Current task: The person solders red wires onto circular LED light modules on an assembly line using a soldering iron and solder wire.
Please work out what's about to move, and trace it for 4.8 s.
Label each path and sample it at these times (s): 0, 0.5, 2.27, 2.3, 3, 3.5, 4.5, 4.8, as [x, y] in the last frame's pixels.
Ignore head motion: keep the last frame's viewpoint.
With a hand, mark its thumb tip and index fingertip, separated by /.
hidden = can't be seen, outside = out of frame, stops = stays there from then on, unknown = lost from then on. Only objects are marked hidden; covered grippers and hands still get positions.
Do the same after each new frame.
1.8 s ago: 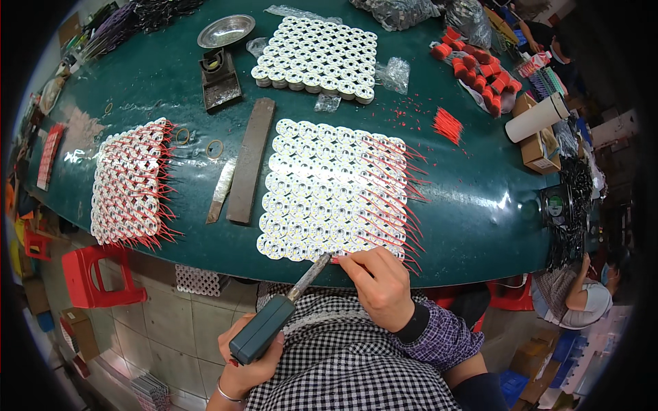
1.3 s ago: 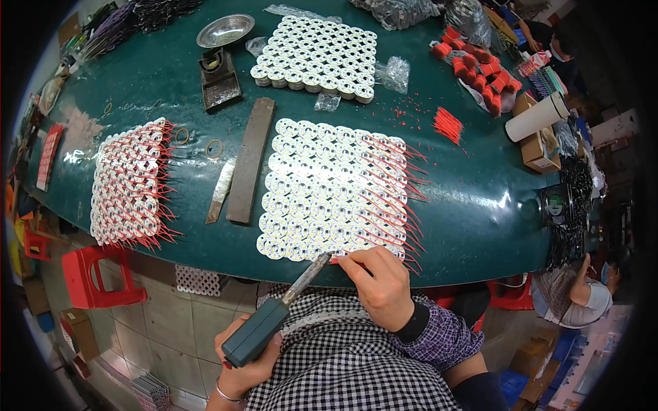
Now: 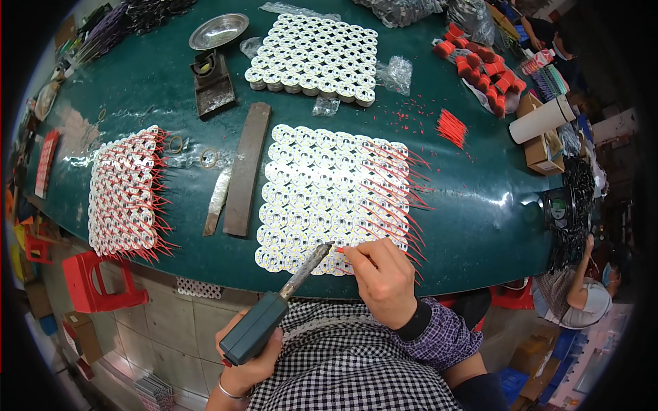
dark green soldering gun: [267, 312] [276, 309] [277, 305] [274, 306] [264, 295] [271, 294] [266, 298] [274, 294]
small bunch of red wires: [344, 251] [345, 251] [350, 249] [350, 249] [344, 232] stops
left hand: [276, 336]/[271, 323] [281, 334]/[275, 321] [284, 332]/[279, 320] [283, 333]/[279, 321] [274, 319]/[264, 301] [279, 319]/[271, 303] [275, 322]/[268, 307] [280, 320]/[274, 307]
right hand: [354, 265]/[351, 251] [358, 263]/[350, 251] [359, 261]/[357, 247] [359, 261]/[357, 247] [356, 247]/[350, 231] stops

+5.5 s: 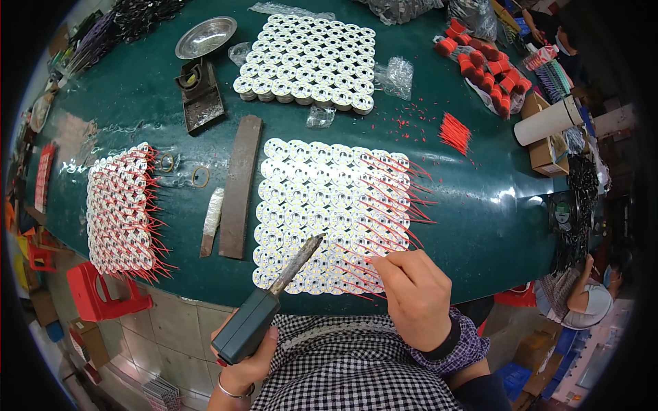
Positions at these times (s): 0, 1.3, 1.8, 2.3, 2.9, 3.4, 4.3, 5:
dark green soldering gun: [258, 308] [278, 304] [282, 301] [274, 304] [264, 294] [271, 289] [276, 288] [268, 295]
small bunch of red wires: [370, 260] [350, 242] [350, 242] [350, 242] [350, 226] stops
left hand: [273, 331]/[262, 311] [285, 326]/[281, 318] [287, 325]/[283, 318] [284, 331]/[280, 319] [276, 318]/[264, 301] [280, 315]/[271, 300] [284, 315]/[277, 301] [280, 319]/[271, 303]
right hand: [384, 281]/[377, 259] [364, 258]/[358, 240] [364, 258]/[357, 241] [364, 257]/[358, 242] [365, 246]/[356, 225] [358, 243]/[351, 226] stops

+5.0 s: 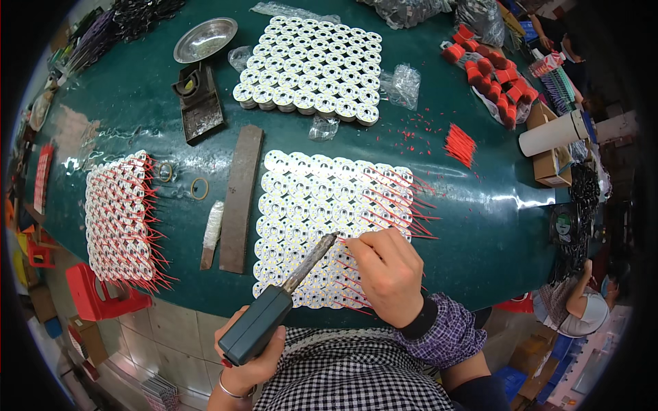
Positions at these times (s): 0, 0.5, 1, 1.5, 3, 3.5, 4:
dark green soldering gun: [268, 306] [282, 294] [281, 295] [267, 299] [173, 357] hidden hidden
small bunch of red wires: [347, 241] [352, 236] [352, 236] [353, 225] hidden hidden hidden
left hand: [280, 330]/[271, 314] [289, 321]/[283, 308] [288, 323]/[283, 310] [276, 326]/[265, 308] [212, 377]/[169, 355] unknown
right hand: [360, 257]/[354, 242] [366, 252]/[360, 235] [364, 252]/[359, 235] [366, 236]/[360, 226] [367, 229]/[362, 224] stops

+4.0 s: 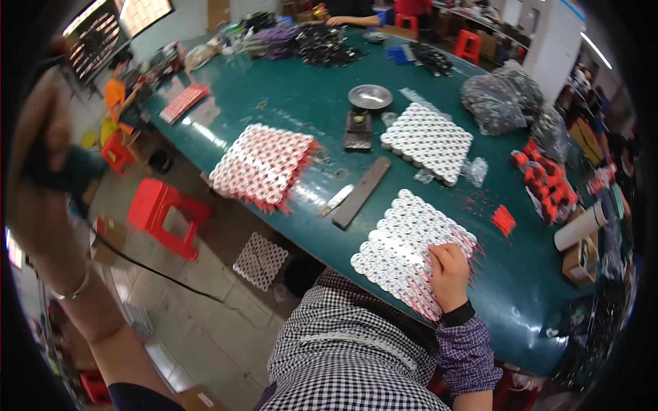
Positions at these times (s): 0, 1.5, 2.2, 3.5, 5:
dark green soldering gun: [60, 164] [355, 211] [361, 207] [373, 209] [395, 228]
small bunch of red wires: hidden hidden [506, 231] [465, 227] [445, 234]
left hand: [39, 94]/[64, 57] [357, 241]/[350, 216] [365, 238]/[359, 214] [377, 237]/[371, 211] [392, 247]/[391, 237]
right hand: [432, 256]/[431, 250] [503, 231]/[505, 228] [508, 232]/[509, 231] [474, 237]/[471, 229] [449, 248]/[453, 233]

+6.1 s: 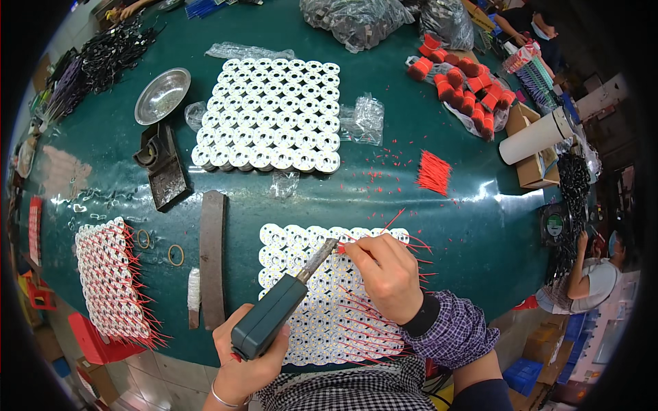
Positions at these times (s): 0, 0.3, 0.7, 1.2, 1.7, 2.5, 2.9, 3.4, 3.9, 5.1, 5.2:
dark green soldering gun: [282, 297] [270, 302] [268, 307] [286, 310] [278, 315] [271, 314] [273, 315] [280, 317] [272, 320] [272, 326] [277, 327]
small bunch of red wires: [343, 250] [343, 249] [351, 263] [349, 263] [349, 263] [347, 270] [345, 270] [345, 269] [345, 271] [349, 282] [348, 282]
left hand: [286, 328]/[278, 319] [281, 331]/[272, 318] [279, 335]/[268, 321] [290, 339]/[283, 330] [288, 341]/[279, 329] [282, 344]/[269, 328] [282, 344]/[272, 330] [284, 345]/[276, 337] [280, 347]/[273, 336] [282, 354]/[271, 339] [286, 353]/[277, 341]
right hand: [357, 264]/[353, 245] [357, 261]/[354, 244] [365, 279]/[361, 258] [363, 277]/[360, 258] [363, 276]/[360, 259] [359, 280]/[355, 268] [359, 282]/[354, 269] [358, 283]/[353, 267] [359, 283]/[354, 267] [364, 295]/[359, 277] [363, 295]/[359, 278]

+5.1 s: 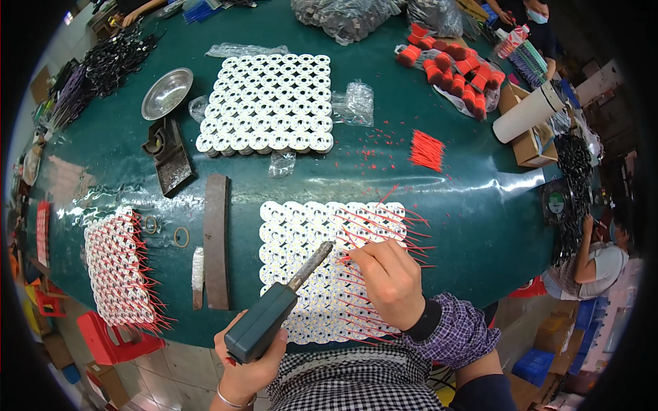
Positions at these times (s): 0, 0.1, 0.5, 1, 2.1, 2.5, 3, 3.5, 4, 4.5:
dark green soldering gun: [273, 303] [278, 304] [286, 305] [260, 311] [269, 263] [270, 264] [252, 273] [258, 269] [273, 264] [254, 276]
small bunch of red wires: [347, 258] [347, 258] [347, 258] [347, 259] [328, 218] stops
left hand: [283, 332]/[272, 317] [287, 331]/[278, 318] [291, 332]/[284, 323] [274, 338]/[262, 321] [272, 295]/[265, 286] [274, 295]/[267, 288] [267, 312]/[246, 279] [268, 300]/[258, 290] [276, 297]/[269, 288] [266, 305]/[254, 294]
right hand: [364, 270]/[357, 252] [363, 271]/[357, 253] [363, 272]/[357, 253] [362, 271]/[358, 254] [343, 221]/[336, 214] [341, 230]/[336, 214] [342, 232]/[336, 214] [345, 233]/[330, 216] stops

